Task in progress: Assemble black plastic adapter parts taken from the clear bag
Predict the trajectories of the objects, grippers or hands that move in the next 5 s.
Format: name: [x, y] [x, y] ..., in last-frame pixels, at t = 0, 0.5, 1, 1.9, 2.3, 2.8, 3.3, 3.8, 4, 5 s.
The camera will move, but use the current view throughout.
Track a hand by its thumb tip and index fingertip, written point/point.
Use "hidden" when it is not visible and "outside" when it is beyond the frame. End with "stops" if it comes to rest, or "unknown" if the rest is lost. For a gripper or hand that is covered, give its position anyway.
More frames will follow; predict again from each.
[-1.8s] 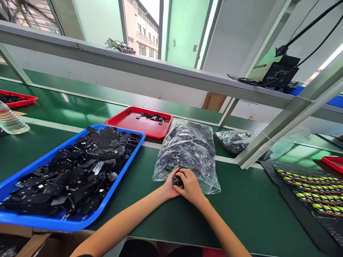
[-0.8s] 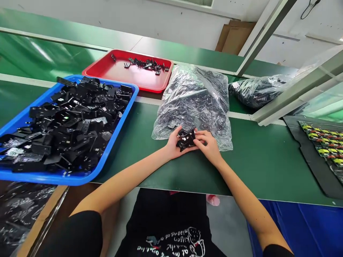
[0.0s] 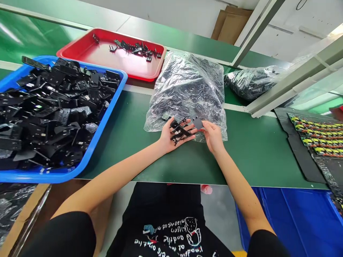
black plastic adapter piece: [198, 124] [198, 124] [208, 124] [200, 136] [206, 138] [205, 139] [202, 141] [204, 142] [207, 139] [200, 137]
right hand: [203, 122]/[199, 124] [202, 121]/[199, 125] [214, 115]/[209, 123] [189, 134]/[189, 138] [200, 124]/[201, 132] [198, 125]/[199, 132] [195, 127]/[196, 134] [204, 121]/[206, 131] [213, 118]/[213, 128] [200, 122]/[202, 130]

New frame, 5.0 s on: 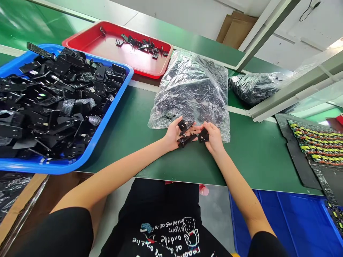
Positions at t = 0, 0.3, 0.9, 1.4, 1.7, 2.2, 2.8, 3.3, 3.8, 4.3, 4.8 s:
flat black plastic plate: hidden hidden [197, 124] [200, 125] [198, 122] [193, 126] [192, 127] stops
black plastic adapter piece: [204, 137] [206, 142] [209, 142] [211, 141] [211, 142] hidden hidden hidden hidden hidden hidden
right hand: [204, 122]/[205, 130] [201, 125]/[203, 132] [201, 127]/[202, 132] [207, 122]/[208, 129] [203, 125]/[205, 127] [198, 130]/[201, 132] [197, 131]/[197, 125] [197, 131]/[196, 125] [195, 133]/[194, 126] stops

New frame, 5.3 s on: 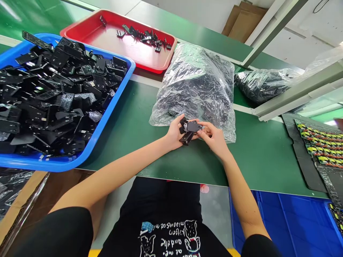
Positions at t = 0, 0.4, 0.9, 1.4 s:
small black pronged part: [186, 139] [196, 151] stops

